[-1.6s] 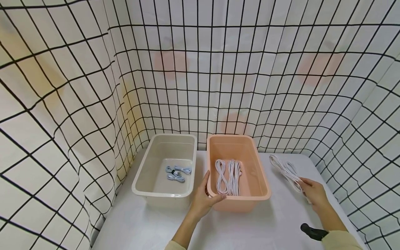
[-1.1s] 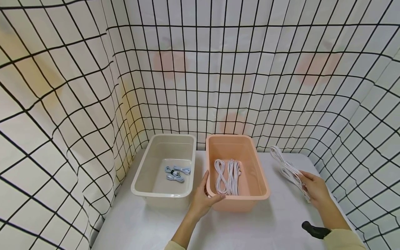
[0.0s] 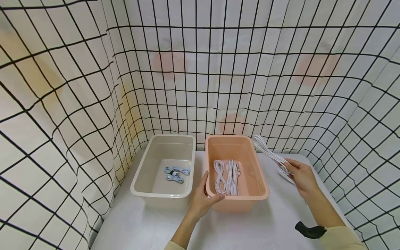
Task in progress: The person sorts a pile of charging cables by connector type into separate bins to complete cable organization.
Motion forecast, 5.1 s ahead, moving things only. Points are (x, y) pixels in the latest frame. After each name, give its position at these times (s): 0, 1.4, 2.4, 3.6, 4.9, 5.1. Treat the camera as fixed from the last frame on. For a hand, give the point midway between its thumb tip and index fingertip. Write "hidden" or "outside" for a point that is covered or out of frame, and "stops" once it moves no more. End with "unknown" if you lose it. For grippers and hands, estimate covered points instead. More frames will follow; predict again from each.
white coiled charging cable: (273, 156) (222, 177) stops
right hand: (285, 160) (244, 169) (265, 168) (306, 183) (308, 198) (313, 194)

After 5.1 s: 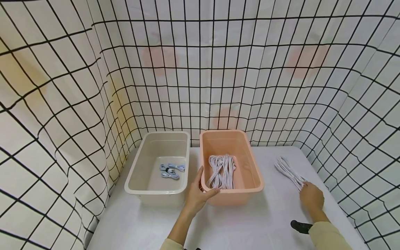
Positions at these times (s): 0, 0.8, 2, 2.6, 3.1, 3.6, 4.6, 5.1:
white coiled charging cable: (291, 176) (289, 170) (289, 154) (291, 150) (289, 142) (276, 138) (230, 173) (230, 173)
white coiled charging cable: (294, 174) (293, 172) (294, 168) (296, 168) (295, 210) stops
right hand: (307, 185) (302, 172) (306, 154) (308, 145) (305, 137) (292, 134) (248, 146) (251, 150)

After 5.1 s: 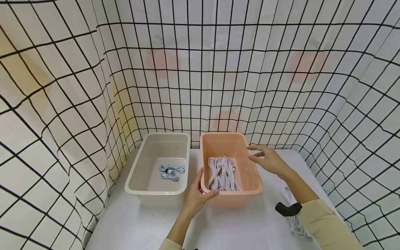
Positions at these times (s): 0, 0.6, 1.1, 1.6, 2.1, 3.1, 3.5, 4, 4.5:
white coiled charging cable: (293, 214) (293, 214) (293, 214) (293, 214) (293, 207) (296, 200) (292, 183) (276, 162) (254, 155)
right hand: (250, 152) (263, 156) (286, 166) (300, 191) (293, 208) (299, 202) (295, 186) (280, 166) (259, 159)

